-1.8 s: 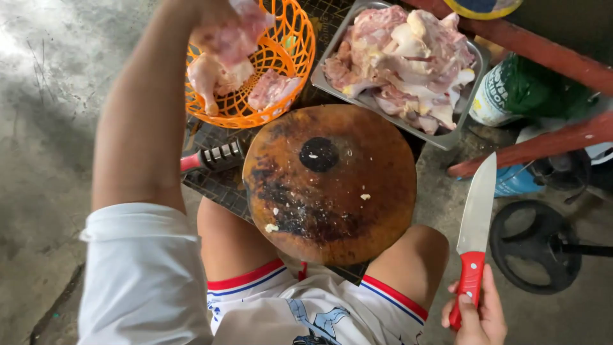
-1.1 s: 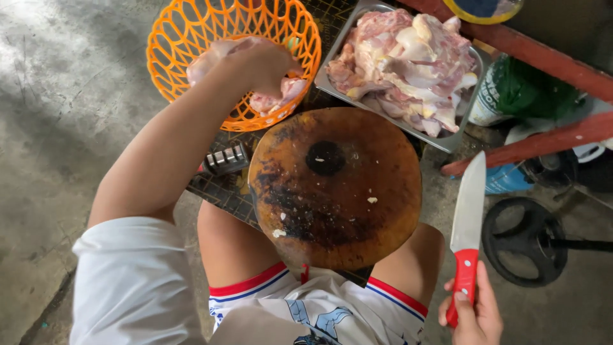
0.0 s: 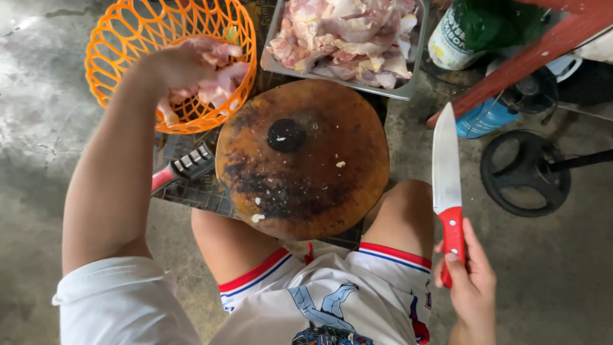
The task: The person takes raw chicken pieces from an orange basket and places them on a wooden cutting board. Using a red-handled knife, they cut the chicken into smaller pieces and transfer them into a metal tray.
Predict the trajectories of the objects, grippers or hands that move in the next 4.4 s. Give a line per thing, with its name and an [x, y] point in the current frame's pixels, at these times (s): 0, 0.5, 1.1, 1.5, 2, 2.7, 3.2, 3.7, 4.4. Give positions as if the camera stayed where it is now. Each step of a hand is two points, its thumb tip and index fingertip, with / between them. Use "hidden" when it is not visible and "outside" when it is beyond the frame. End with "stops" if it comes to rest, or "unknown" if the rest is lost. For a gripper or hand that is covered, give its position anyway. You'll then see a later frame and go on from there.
red-handled knife: [448, 196] [450, 199] [450, 200] [455, 202] [454, 206] [447, 202] [445, 202] [440, 200] [428, 206]
raw chicken leg quarter with pale drumstick: [172, 101] [172, 101] [177, 90] [175, 84] [172, 86] [155, 64] [149, 63] [164, 35] [281, 132]
pink raw chicken leg piece: [206, 53] [191, 62] stops
left hand: [219, 92]/[227, 83] [179, 44]/[175, 57] [203, 73]/[168, 58] [184, 103]/[137, 59] [172, 119]/[169, 76] [112, 64]/[94, 32] [88, 9]/[82, 12] outside [226, 93]/[229, 122]
right hand: [450, 256]/[467, 220] [451, 255]/[468, 219] [453, 255]/[470, 221] [455, 255]/[471, 221] [454, 260]/[470, 227] [449, 258]/[465, 223] [446, 257]/[463, 223] [444, 255]/[458, 220] [437, 264]/[449, 227]

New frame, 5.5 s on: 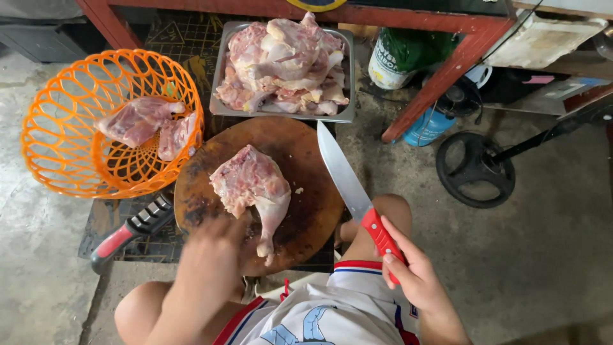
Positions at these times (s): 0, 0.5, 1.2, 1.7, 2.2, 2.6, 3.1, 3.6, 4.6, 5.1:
red-handled knife: [361, 206] [339, 211] [322, 206] [315, 209] [324, 212] [339, 216] [342, 216] [347, 216] [325, 233] [297, 212]
raw chicken leg quarter with pale drumstick: [257, 189] [257, 189] [257, 189] [259, 188] [261, 189] [257, 187] [268, 194] [274, 200] stops
left hand: [265, 246]/[251, 223] [237, 214]/[240, 202] [222, 219]/[210, 213] [247, 213]/[234, 183] [238, 187]/[227, 187] [231, 171]/[227, 181] [245, 177]/[252, 177] [271, 188]/[259, 181] [258, 183]/[253, 185] [261, 185]/[255, 186]
right hand: [385, 254]/[382, 219] [366, 259]/[361, 222] [349, 256]/[347, 220] [344, 260]/[338, 223] [353, 262]/[346, 226] [366, 266]/[358, 230] [370, 266]/[362, 231] [373, 267]/[366, 232] [355, 283]/[344, 242] [326, 260]/[314, 222]

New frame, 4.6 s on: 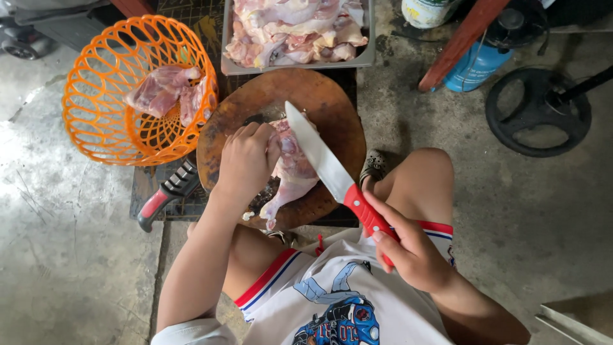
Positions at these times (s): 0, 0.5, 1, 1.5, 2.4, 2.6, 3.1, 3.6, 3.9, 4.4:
red-handled knife: [343, 185] [312, 165] [331, 190] [319, 185] [329, 199] [340, 208] [313, 185] [364, 184] [351, 184] [347, 189]
left hand: [274, 139]/[269, 142] [276, 142]/[271, 143] [259, 141]/[262, 143] [254, 144]/[262, 144] [248, 144]/[255, 145] [245, 145]/[253, 149] [244, 144]/[251, 147] [213, 174]/[220, 171] [256, 165]/[236, 154] [257, 168]/[248, 166]
right hand: [376, 234]/[364, 193] [345, 212]/[332, 175] [367, 231]/[354, 194] [356, 228]/[342, 190] [370, 241]/[350, 203] [383, 250]/[361, 212] [351, 226]/[335, 191] [405, 233]/[389, 194] [390, 228]/[376, 192] [389, 234]/[376, 197]

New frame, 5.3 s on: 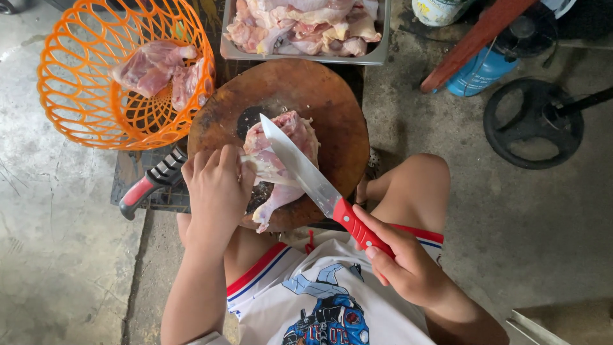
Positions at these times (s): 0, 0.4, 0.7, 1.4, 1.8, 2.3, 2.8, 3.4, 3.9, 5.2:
red-handled knife: [329, 199] [327, 198] [323, 200] [283, 188] [300, 206] [273, 177] [313, 234] [381, 190] [427, 184] [357, 187]
small scrap of chicken skin and fat: hidden hidden hidden hidden [239, 169] [241, 169] [197, 151] [225, 18] hidden hidden
left hand: [243, 162]/[234, 167] [243, 165]/[231, 169] [240, 167]/[233, 167] [241, 171]/[232, 173] [233, 166]/[229, 162] [233, 168]/[231, 165] [190, 150]/[190, 148] [215, 15]/outside [228, 68]/[239, 59] [253, 152]/[257, 128]
right hand: [371, 250]/[357, 211] [367, 250]/[354, 209] [363, 253]/[348, 212] [315, 236]/[304, 197] [340, 254]/[322, 210] [311, 222]/[289, 185] [368, 276]/[342, 238] [414, 244]/[410, 201] [452, 242]/[455, 199] [392, 234]/[385, 193]

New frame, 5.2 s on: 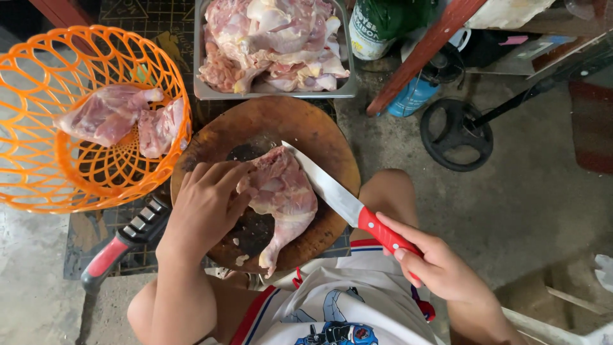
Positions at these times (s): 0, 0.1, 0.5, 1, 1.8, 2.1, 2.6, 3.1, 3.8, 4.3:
red-handled knife: [355, 211] [351, 207] [343, 206] [330, 208] [358, 201] [356, 201] [346, 209] [323, 233] [352, 207] [363, 259]
raw chicken leg quarter with pale drumstick: [283, 195] [282, 192] [276, 193] [267, 206] [269, 209] [269, 213] [263, 211] [237, 199] [242, 190] [235, 196]
left hand: [249, 192]/[251, 166] [249, 192]/[250, 165] [249, 191]/[244, 154] [240, 192]/[229, 173] [255, 197]/[234, 188] [249, 203]/[232, 187] [241, 203]/[229, 176] [211, 183]/[198, 173] [217, 175]/[201, 173] [212, 187]/[193, 188]
right hand: [398, 250]/[382, 213] [394, 248]/[377, 211] [386, 249]/[368, 211] [371, 249]/[353, 215] [392, 244]/[379, 207] [392, 245]/[379, 207] [385, 250]/[371, 213] [368, 265]/[351, 231] [394, 246]/[375, 214] [420, 283]/[393, 258]

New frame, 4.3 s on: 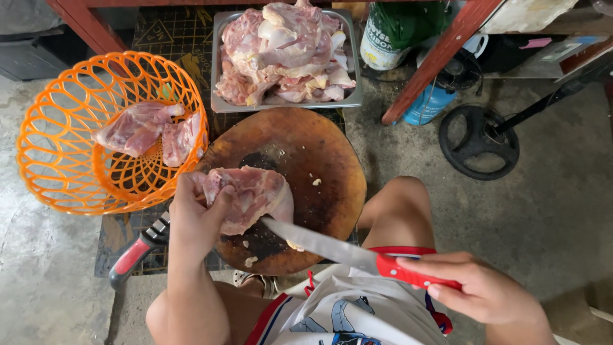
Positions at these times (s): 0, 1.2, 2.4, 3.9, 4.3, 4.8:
red-handled knife: [369, 261] [410, 244] [295, 195] [404, 249] [407, 240] [389, 232]
raw chicken leg quarter with pale drumstick: [247, 198] [257, 210] [262, 194] [268, 197] stops
left hand: [226, 190]/[209, 191] [230, 220]/[213, 197] [278, 218]/[270, 188] [284, 223]/[271, 194] [285, 227]/[272, 186] [282, 222]/[268, 183]
right hand: [427, 286]/[399, 260] [467, 282]/[437, 253] [341, 238]/[316, 211] [494, 298]/[437, 260] [497, 294]/[438, 249] [465, 279]/[414, 238]

